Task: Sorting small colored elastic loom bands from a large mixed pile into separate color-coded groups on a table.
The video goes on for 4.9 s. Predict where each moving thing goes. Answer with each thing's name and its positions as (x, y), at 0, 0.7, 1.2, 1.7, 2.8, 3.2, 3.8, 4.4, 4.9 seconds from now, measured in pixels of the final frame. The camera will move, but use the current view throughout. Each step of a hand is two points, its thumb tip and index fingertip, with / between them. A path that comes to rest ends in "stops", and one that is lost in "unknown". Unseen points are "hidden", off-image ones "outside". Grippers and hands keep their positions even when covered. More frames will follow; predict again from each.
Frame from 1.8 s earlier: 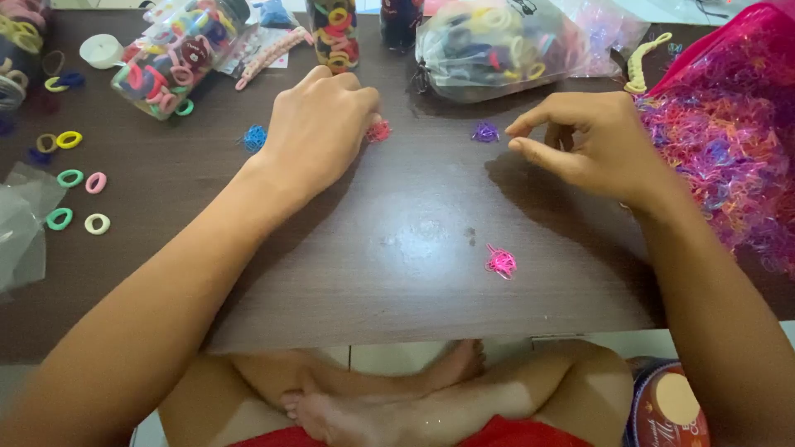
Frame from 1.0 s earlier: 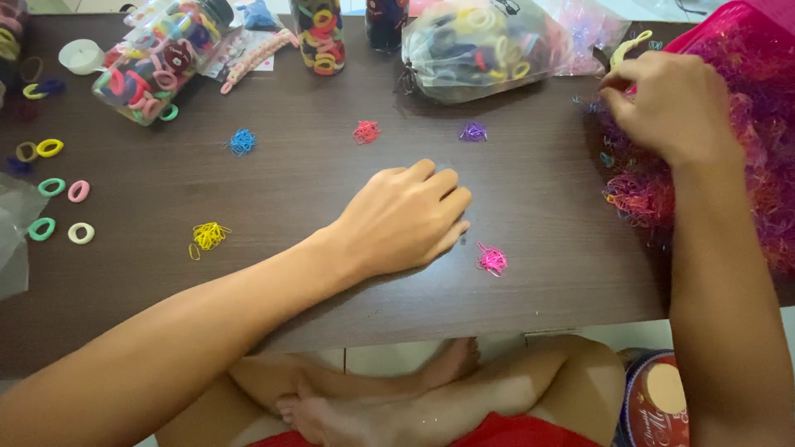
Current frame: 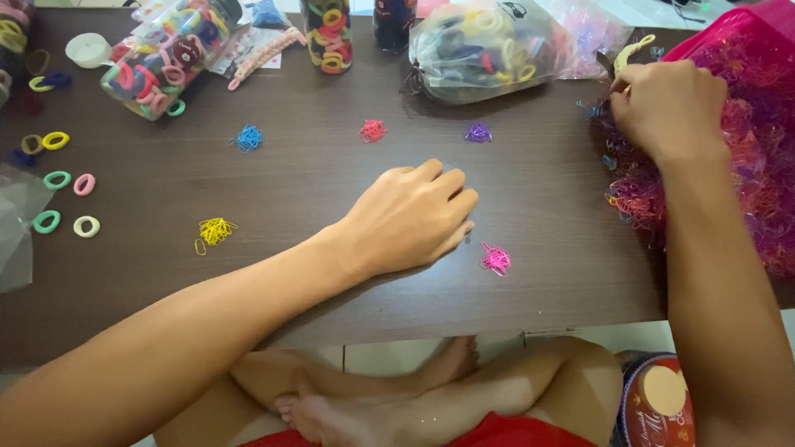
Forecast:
purple loom band: hidden hidden hidden hidden (551, 133) (514, 128) (487, 149) stops
right hand: (621, 89)/(628, 91) (568, 129)/(559, 116) (572, 137)/(573, 124) (585, 133)/(584, 118) (566, 139)/(571, 129) (526, 132)/(523, 122) (673, 65)/(664, 65) (657, 92)/(649, 89) (644, 105)/(651, 95)

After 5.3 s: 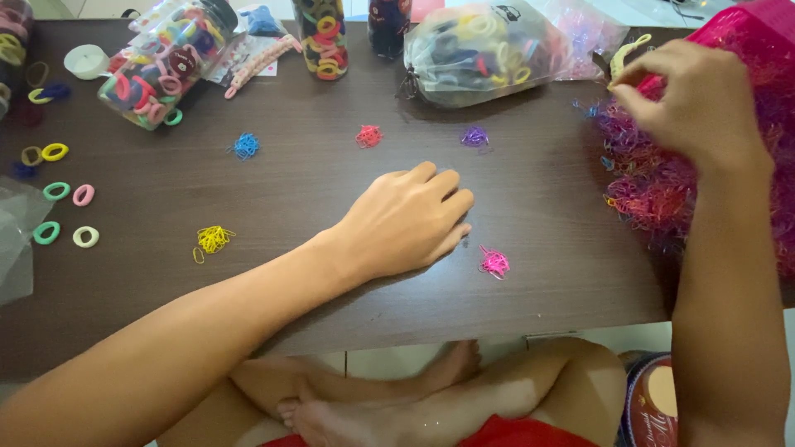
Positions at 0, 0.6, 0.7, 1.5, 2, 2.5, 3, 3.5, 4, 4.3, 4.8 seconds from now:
yellow loom band: (610, 87) (464, 181) (465, 173) (199, 226) hidden hidden hidden hidden hidden hidden hidden
left hand: (463, 224)/(452, 205) (462, 189)/(454, 176) (452, 180)/(451, 169) (176, 224)/(184, 219) (195, 271)/(221, 235) (190, 253)/(235, 251) (202, 265)/(180, 164) (445, 239)/(439, 221) (472, 230)/(470, 221) (472, 234)/(471, 224) (473, 234)/(469, 228)
right hand: (625, 90)/(622, 79) (476, 185)/(474, 176) (482, 180)/(476, 170) (498, 158)/(493, 152) (501, 154)/(501, 148) (508, 153)/(509, 148) (626, 99)/(621, 86) (639, 100)/(643, 84) (666, 105)/(657, 98) (651, 190)/(640, 184) (637, 208)/(628, 191)

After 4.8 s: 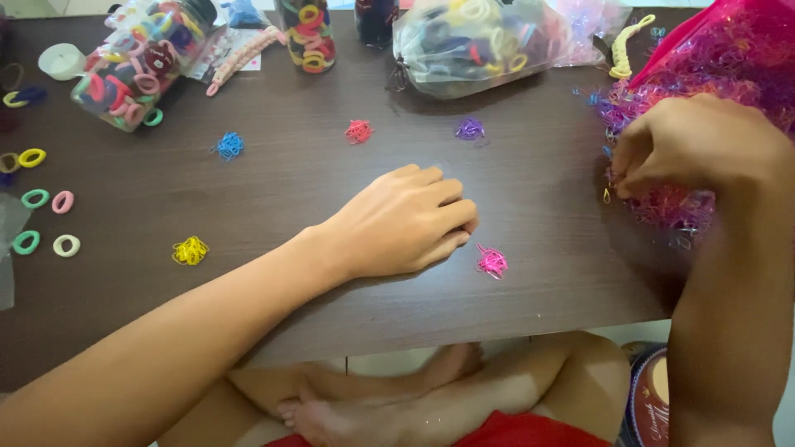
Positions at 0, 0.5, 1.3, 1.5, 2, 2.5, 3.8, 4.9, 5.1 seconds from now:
right hand: (635, 197)/(626, 179) (641, 135)/(628, 119) (588, 135)/(589, 111) (590, 129)/(582, 104) (592, 140)/(589, 122) (586, 138)/(587, 125) (581, 76)/(570, 70) (565, 79)/(574, 71) (575, 70)/(579, 65)

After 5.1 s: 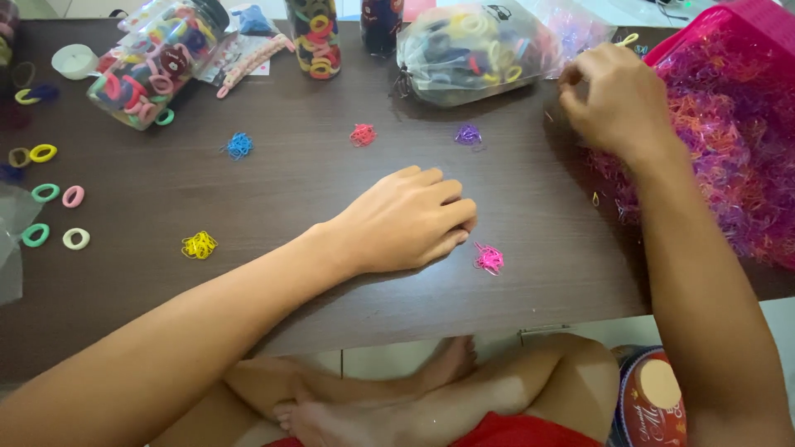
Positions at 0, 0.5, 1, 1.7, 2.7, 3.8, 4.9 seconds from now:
blue loom band: hidden (567, 104) (567, 104) (564, 101) (453, 154) (234, 149) hidden
left hand: (462, 229)/(456, 223) (462, 229)/(456, 222) (462, 232)/(457, 224) (460, 228)/(456, 223) (443, 166)/(428, 165) (214, 149)/(226, 127) (229, 178)/(258, 126)
right hand: (571, 86)/(575, 81) (608, 92)/(606, 85) (604, 137)/(589, 123) (573, 101)/(576, 93) (472, 170)/(467, 155) (484, 168)/(481, 150) (496, 163)/(496, 149)

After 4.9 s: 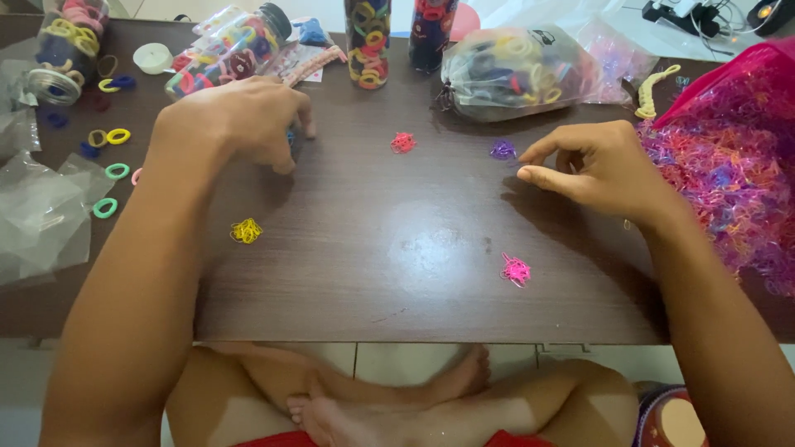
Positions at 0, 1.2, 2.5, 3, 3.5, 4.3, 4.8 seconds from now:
red loom band: hidden (582, 139) (430, 126) hidden hidden hidden hidden
left hand: (275, 175)/(304, 129) (405, 143)/(391, 141) (416, 116)/(410, 117) (387, 125)/(376, 129) (391, 129)/(377, 130) (409, 144)/(396, 119) (410, 144)/(395, 123)
right hand: (526, 176)/(527, 163) (593, 146)/(600, 137) (507, 162)/(505, 126) (530, 150)/(529, 106) (652, 112)/(640, 107) (625, 134)/(629, 130) (635, 115)/(642, 116)

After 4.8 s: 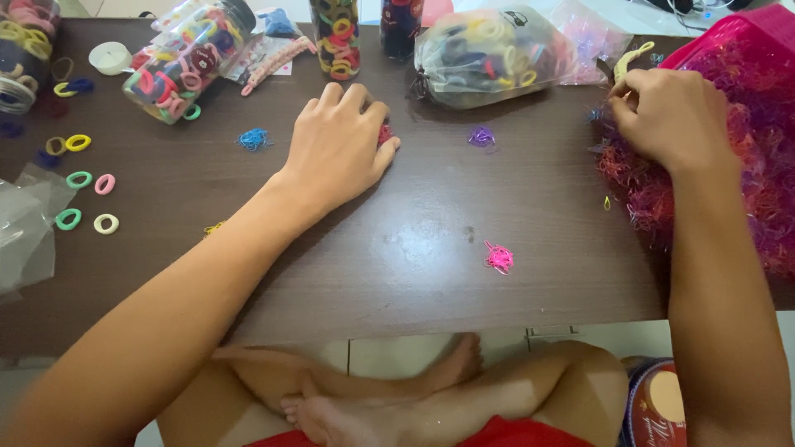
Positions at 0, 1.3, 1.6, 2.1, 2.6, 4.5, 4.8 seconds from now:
right hand: (619, 97)/(627, 98) (586, 125)/(582, 109) (605, 126)/(586, 112) (573, 111)/(581, 98) (533, 122)/(530, 106) (641, 79)/(626, 78) (607, 129)/(613, 119)

